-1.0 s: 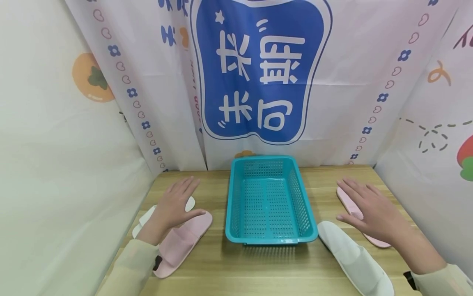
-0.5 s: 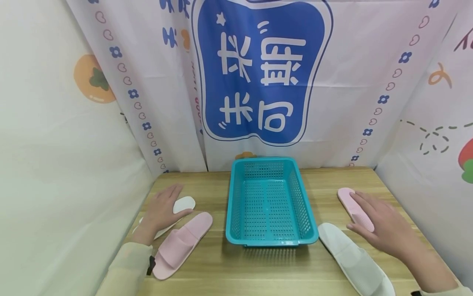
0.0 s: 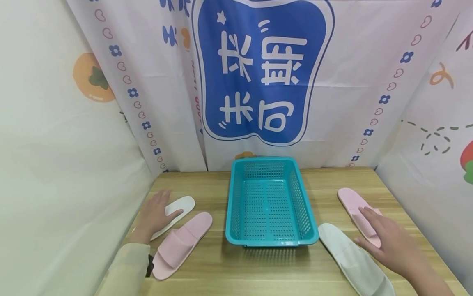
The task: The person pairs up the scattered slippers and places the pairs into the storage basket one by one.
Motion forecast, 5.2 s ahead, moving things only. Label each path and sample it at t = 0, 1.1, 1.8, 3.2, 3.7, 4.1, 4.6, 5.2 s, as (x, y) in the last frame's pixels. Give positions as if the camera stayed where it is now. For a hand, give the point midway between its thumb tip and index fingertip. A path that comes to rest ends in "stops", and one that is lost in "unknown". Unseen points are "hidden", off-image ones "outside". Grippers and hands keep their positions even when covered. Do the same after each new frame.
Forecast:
white slipper: (166, 216) (166, 216) (164, 216) (165, 215) (164, 215) (163, 214) (163, 210) (165, 207)
white slipper: (356, 261) (356, 261) (354, 259) (354, 259) (356, 250) (359, 241) (364, 231) (367, 221)
left hand: (170, 200) (160, 212) (156, 216) (156, 218) (156, 217) (155, 215) (153, 211) (156, 207)
right hand: (350, 225) (343, 253) (345, 262) (350, 263) (352, 257) (357, 252) (365, 242) (369, 230)

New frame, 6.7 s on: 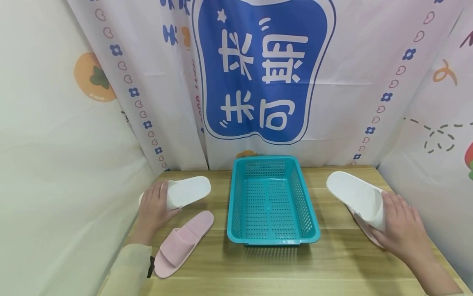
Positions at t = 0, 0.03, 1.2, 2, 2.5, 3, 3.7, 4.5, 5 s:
white slipper: (175, 194) (176, 194) (187, 187) (198, 186) (206, 186) (215, 187) (224, 189) (234, 192) (239, 193)
white slipper: (366, 201) (366, 201) (358, 192) (349, 189) (343, 188) (337, 188) (331, 189) (324, 189) (320, 191)
left hand: (167, 196) (168, 195) (178, 189) (189, 187) (196, 187) (205, 188) (215, 190) (225, 192) (229, 193)
right hand: (370, 208) (370, 207) (361, 199) (353, 196) (346, 194) (341, 194) (335, 194) (328, 195) (323, 196)

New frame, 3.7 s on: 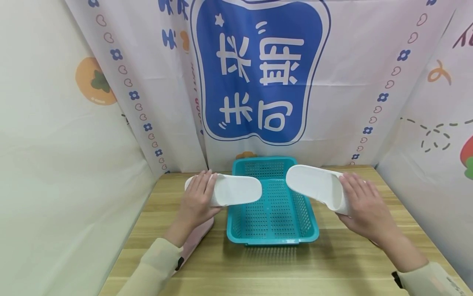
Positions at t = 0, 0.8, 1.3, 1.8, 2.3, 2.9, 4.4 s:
white slipper: (223, 190) (233, 192) (238, 194) (243, 194) (247, 195) (251, 195) (252, 197)
white slipper: (328, 188) (321, 188) (318, 190) (313, 191) (310, 193) (304, 194) (292, 199)
left hand: (214, 190) (224, 193) (229, 194) (233, 195) (237, 195) (242, 196) (249, 196)
right hand: (332, 193) (326, 194) (321, 196) (315, 197) (313, 197) (307, 199) (295, 205)

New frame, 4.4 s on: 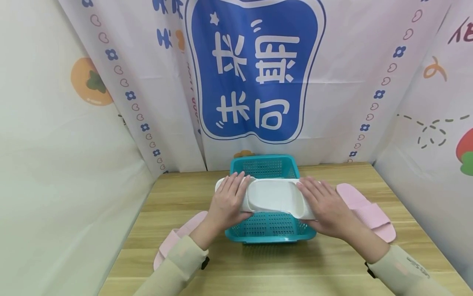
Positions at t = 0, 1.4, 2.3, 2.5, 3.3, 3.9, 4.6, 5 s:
white slipper: (250, 196) (255, 197) (258, 198) (259, 198) (261, 200) (262, 201) stops
white slipper: (289, 197) (284, 198) (281, 200) (281, 200) (279, 202) stops
right hand: (293, 202) (285, 204) (281, 204) unknown

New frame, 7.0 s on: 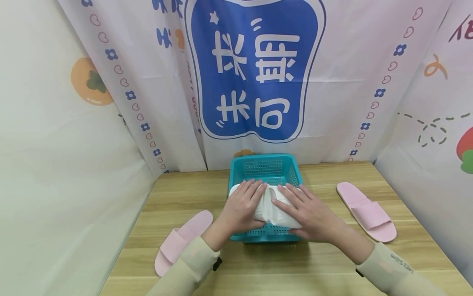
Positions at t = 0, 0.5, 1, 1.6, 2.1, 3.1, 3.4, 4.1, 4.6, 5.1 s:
white slipper: (265, 204) (264, 205) (264, 205) (265, 205) (264, 203) (272, 192) (273, 191) (274, 187) (275, 185) (275, 182)
white slipper: (276, 206) (276, 207) (276, 208) (276, 208) (277, 207) (282, 199) (283, 197) (283, 194) (284, 191) (283, 189)
left hand: (260, 203) (261, 206) (260, 206) (259, 205) (258, 203) (244, 199) (237, 202) (231, 209) (229, 211) (229, 212)

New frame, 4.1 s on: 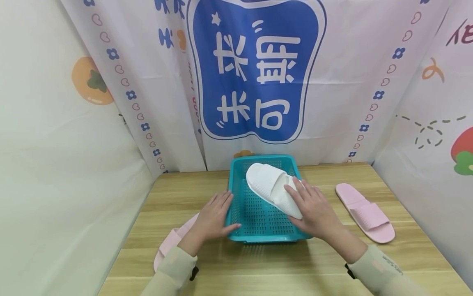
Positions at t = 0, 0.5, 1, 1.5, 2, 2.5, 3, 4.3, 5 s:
right hand: (280, 202) (279, 199) (277, 195) (275, 191) (274, 191) (273, 189) (271, 186) (268, 184) (266, 183)

